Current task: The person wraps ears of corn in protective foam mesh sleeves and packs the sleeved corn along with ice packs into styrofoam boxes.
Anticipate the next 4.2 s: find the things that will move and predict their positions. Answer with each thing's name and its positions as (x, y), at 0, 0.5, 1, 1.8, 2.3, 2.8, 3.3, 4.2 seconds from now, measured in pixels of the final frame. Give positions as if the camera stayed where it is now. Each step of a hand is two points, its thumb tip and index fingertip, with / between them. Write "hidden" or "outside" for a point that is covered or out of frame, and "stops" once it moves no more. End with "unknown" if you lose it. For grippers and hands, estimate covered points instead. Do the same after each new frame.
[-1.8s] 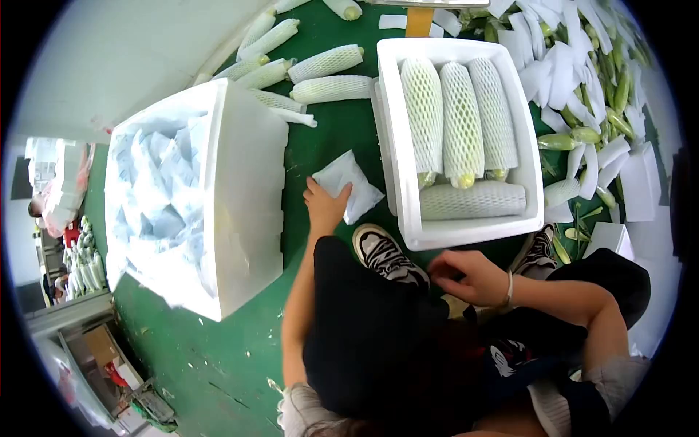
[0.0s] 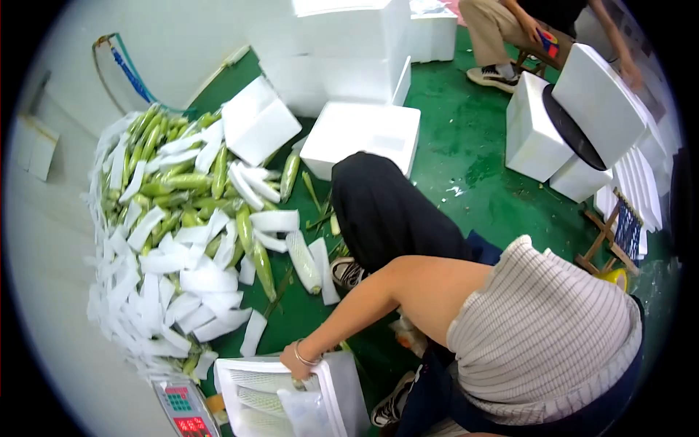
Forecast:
white styrofoam box: (289, 399) (273, 123) (485, 138) (587, 107) (581, 89) hidden hidden hidden
white styrofoam box: (363, 140) (363, 140) (363, 140) (363, 140) (363, 140) (282, 190) (259, 380) (253, 372)
white foam mesh sleeve: hidden hidden hidden hidden hidden hidden (254, 228) (276, 206)
left hand: outside/(292, 434) (133, 282)/(124, 252) (440, 126)/(427, 127) (482, 60)/(465, 45) (205, 287)/(198, 274) outside (274, 422)/(268, 426) (317, 273)/(304, 277)
right hand: (306, 375)/(305, 367) (439, 156)/(413, 106) (523, 184)/(517, 182) (617, 137)/(615, 140) (518, 89)/(512, 69) (316, 227)/(318, 211) (316, 409)/(291, 413) (265, 201)/(256, 189)

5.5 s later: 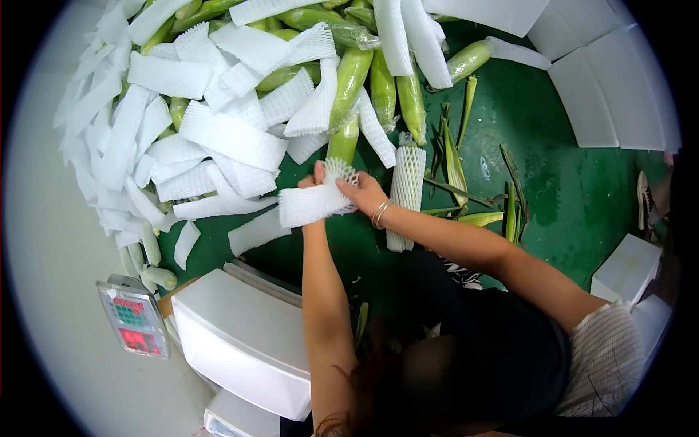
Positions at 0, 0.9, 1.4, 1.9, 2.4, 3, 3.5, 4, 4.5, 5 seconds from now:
ear of corn: (343, 144) (352, 221) (365, 184) (354, 193) stops
ear of corn: (411, 106) (411, 106) (411, 106) (411, 106) (430, 85) (428, 100) (403, 207) (430, 190) stops
ear of corn: (382, 90) (382, 90) (382, 90) (382, 90) (382, 90) (382, 90) (382, 90) (382, 90) (406, 83) (398, 112)
white foam mesh sleeve: (317, 200) (352, 218) (365, 184) (354, 193) stops
white foam mesh sleeve: (376, 131) (376, 131) (393, 213) (455, 123) (425, 132) (426, 95) (403, 206) (430, 190) stops
white foam mesh sleeve: (392, 36) (392, 36) (392, 36) (392, 36) (392, 36) (392, 36) (402, 64) (446, 117) (400, 140) (397, 109)
left hand: (318, 164)/(308, 171) (323, 219)/(339, 205) (360, 212)/(345, 198) (422, 96)/(412, 94) (424, 112)/(433, 123) (414, 112)/(407, 110) (393, 228)/(372, 212) (403, 79)/(404, 79) (405, 103)/(418, 115) (380, 98)/(385, 103)
right hand: (338, 182)/(345, 182) (372, 214)/(370, 215) (399, 223)/(381, 181) (424, 111)/(426, 104) (445, 125)/(448, 131) (436, 124)/(439, 135) (377, 37)/(365, 11) (412, 78)/(403, 79) (426, 109)/(424, 115) (407, 93)/(412, 104)

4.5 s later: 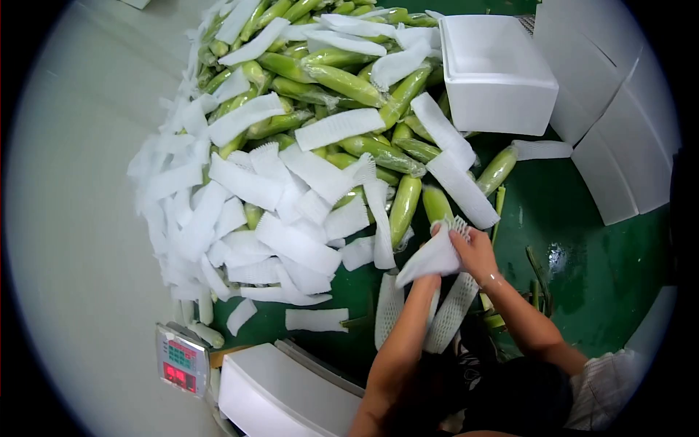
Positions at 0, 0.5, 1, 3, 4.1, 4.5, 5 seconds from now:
ear of corn: (438, 208) (431, 233) (435, 246) hidden hidden (439, 314) (439, 314)
ear of corn: (404, 210) (404, 210) (404, 210) (452, 231) (492, 269) (513, 279) (494, 255)
white foam mesh sleeve: (434, 256) (431, 229) (434, 241) hidden hidden (439, 314) (439, 314)
white foam mesh sleeve: (463, 190) (463, 190) (463, 190) (443, 295) (491, 270) (513, 280) (494, 255)
white foam mesh sleeve: (542, 150) (542, 150) (542, 150) (542, 150) (542, 150) (535, 177) (535, 244)
left hand: (438, 224)/(450, 232) (417, 221)/(421, 225) (434, 247)/(425, 239) (441, 251)/(446, 269) (485, 267)/(477, 237) (502, 298)/(495, 271) (503, 255)/(491, 235)
right hand: (451, 233)/(452, 236) (440, 214)/(445, 223) (446, 266)/(442, 277) (465, 255)/(459, 264) (518, 169)/(520, 156) (538, 158)/(537, 142) (512, 213)/(502, 207)

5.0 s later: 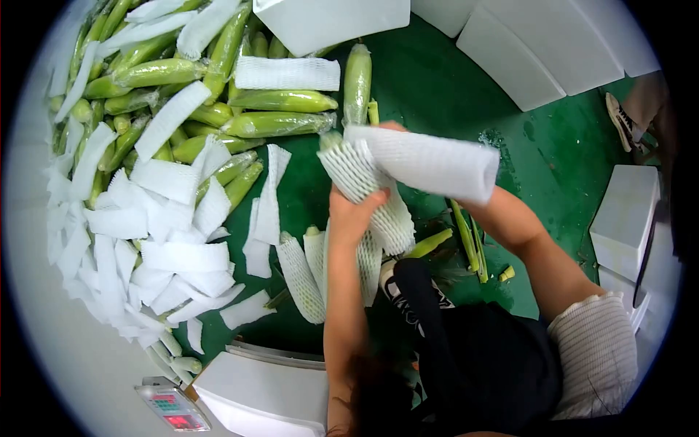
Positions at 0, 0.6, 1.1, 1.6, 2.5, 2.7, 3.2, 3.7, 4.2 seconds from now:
ear of corn: (368, 194) (318, 174) stops
ear of corn: (357, 85) (357, 85) (354, 83) (361, 111) (301, 278) (300, 272) hidden hidden hidden
ear of corn: (278, 125) (278, 125) (278, 125) (278, 125) (278, 125) (278, 125) (278, 125) (254, 128) (258, 145)
white foam mesh sleeve: (368, 194) (318, 174) stops
white foam mesh sleeve: (426, 162) (412, 97) (376, 135) (359, 102) (296, 277) (297, 273) hidden hidden hidden
white foam mesh sleeve: (271, 194) (271, 194) (271, 194) (271, 194) (271, 194) (266, 195) (317, 113) (295, 169) (248, 145)
left hand: (382, 189)/(363, 168) (356, 117)/(356, 111) (364, 110)/(370, 111) (338, 113)/(347, 123) (290, 260)/(277, 256) (289, 261)/(270, 251) (264, 128)/(265, 124) (278, 125)/(293, 128) (250, 154)/(251, 147)
right hand: (376, 135)/(363, 131) (361, 101)/(355, 97) (371, 108)/(374, 112) (368, 94)/(370, 105) (262, 182)/(284, 164) (254, 162)/(259, 138) (297, 101)/(293, 106) (295, 133)/(313, 134) (264, 122)/(275, 127)

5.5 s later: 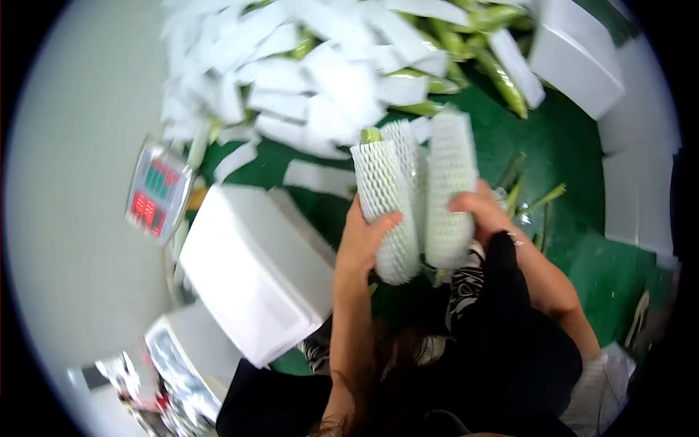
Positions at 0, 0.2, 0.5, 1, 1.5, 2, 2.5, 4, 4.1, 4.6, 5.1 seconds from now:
corn ear in foam mesh: (489, 210) (489, 210) (489, 210) (489, 210) (489, 210) (489, 210) (489, 210) (444, 219) (438, 212) (246, 343) (266, 323)
ear of corn: (406, 182) (406, 182) (406, 182) (406, 182) (406, 182) (404, 191) (386, 212) (224, 284) stops
ear of corn: (433, 191) (433, 191) (433, 191) (433, 191) (433, 191) (433, 191) (414, 160) (223, 251) (230, 252) (237, 266) (237, 266)
ear of corn: (440, 226) (440, 226) (440, 226) (440, 226) (434, 246) (458, 208) (449, 199) (243, 251) stops
ear of corn: (404, 164) (224, 227) hidden hidden hidden hidden hidden hidden hidden hidden hidden
ear of corn: (450, 188) (281, 253) (231, 289) (245, 269) (245, 269) (245, 269) (245, 269) hidden hidden hidden hidden
ear of corn: (384, 208) (232, 295) (217, 293) (235, 283) (235, 283) (235, 283) (235, 283) hidden hidden hidden hidden
white foam mesh sleeve: (406, 182) (406, 182) (406, 182) (406, 182) (406, 182) (404, 191) (386, 212) (224, 284) stops
white foam mesh sleeve: (433, 192) (433, 192) (433, 192) (433, 192) (433, 192) (433, 192) (413, 160) (223, 251) (230, 252) (237, 266) (237, 266)
white foam mesh sleeve: (440, 226) (440, 226) (440, 226) (440, 226) (434, 246) (458, 208) (450, 203) (243, 251) stops
white foam mesh sleeve: (404, 164) (224, 227) hidden hidden hidden hidden hidden hidden hidden hidden hidden
white foam mesh sleeve: (450, 188) (281, 253) (231, 289) (245, 269) (245, 269) (245, 269) (245, 269) hidden hidden hidden hidden
white foam mesh sleeve: (384, 211) (235, 292) (218, 292) (235, 283) (235, 283) (235, 283) (235, 283) hidden hidden hidden hidden
left hand: (397, 216)/(381, 186) (243, 314)/(223, 284) (208, 288)/(216, 277) (212, 292)/(196, 280) (389, 258)/(385, 255) (410, 204)/(388, 187) (389, 228)/(384, 205) (250, 250)/(228, 234) (248, 240)/(233, 223) (203, 372)/(200, 364) (218, 387)/(211, 375)
right hand: (452, 204)/(437, 176) (289, 303)/(265, 259) (212, 294)/(231, 272) (458, 190)/(438, 163) (457, 247)/(440, 229) (461, 207)/(453, 207) (437, 238)/(424, 202) (470, 237)/(464, 208) (474, 235)/(467, 198) (267, 379)/(239, 317) (271, 337)/(277, 308)

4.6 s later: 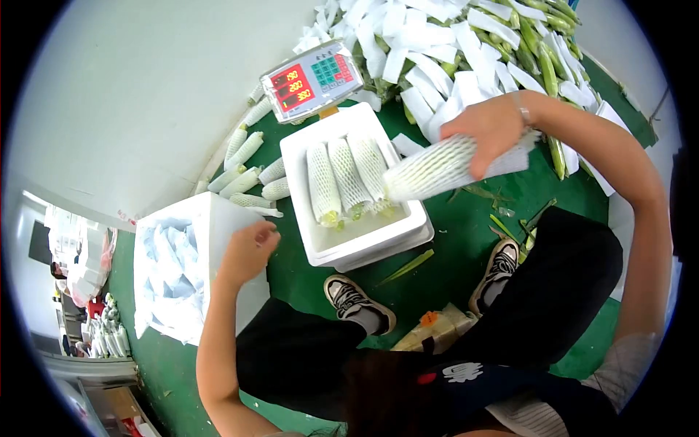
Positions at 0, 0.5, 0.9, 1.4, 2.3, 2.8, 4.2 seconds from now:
corn ear in foam mesh: (448, 166) (357, 226) (354, 227) (348, 225) (349, 229) (349, 216) (476, 161)
corn ear in foam mesh: (273, 172) (273, 172) (273, 172) (273, 172) (273, 172) (273, 172) (270, 213)
left hand: (276, 236)/(272, 230) (284, 261)/(283, 244) (172, 306)/(169, 302) (203, 345)/(181, 304) (195, 315)/(164, 292) (266, 188)/(257, 177) (258, 207)/(276, 204)
right hand: (480, 178)/(450, 148) (369, 233)/(375, 217) (391, 222)/(376, 209) (444, 195)/(437, 183) (368, 235)/(370, 211) (366, 224)/(381, 209) (477, 167)/(489, 147)

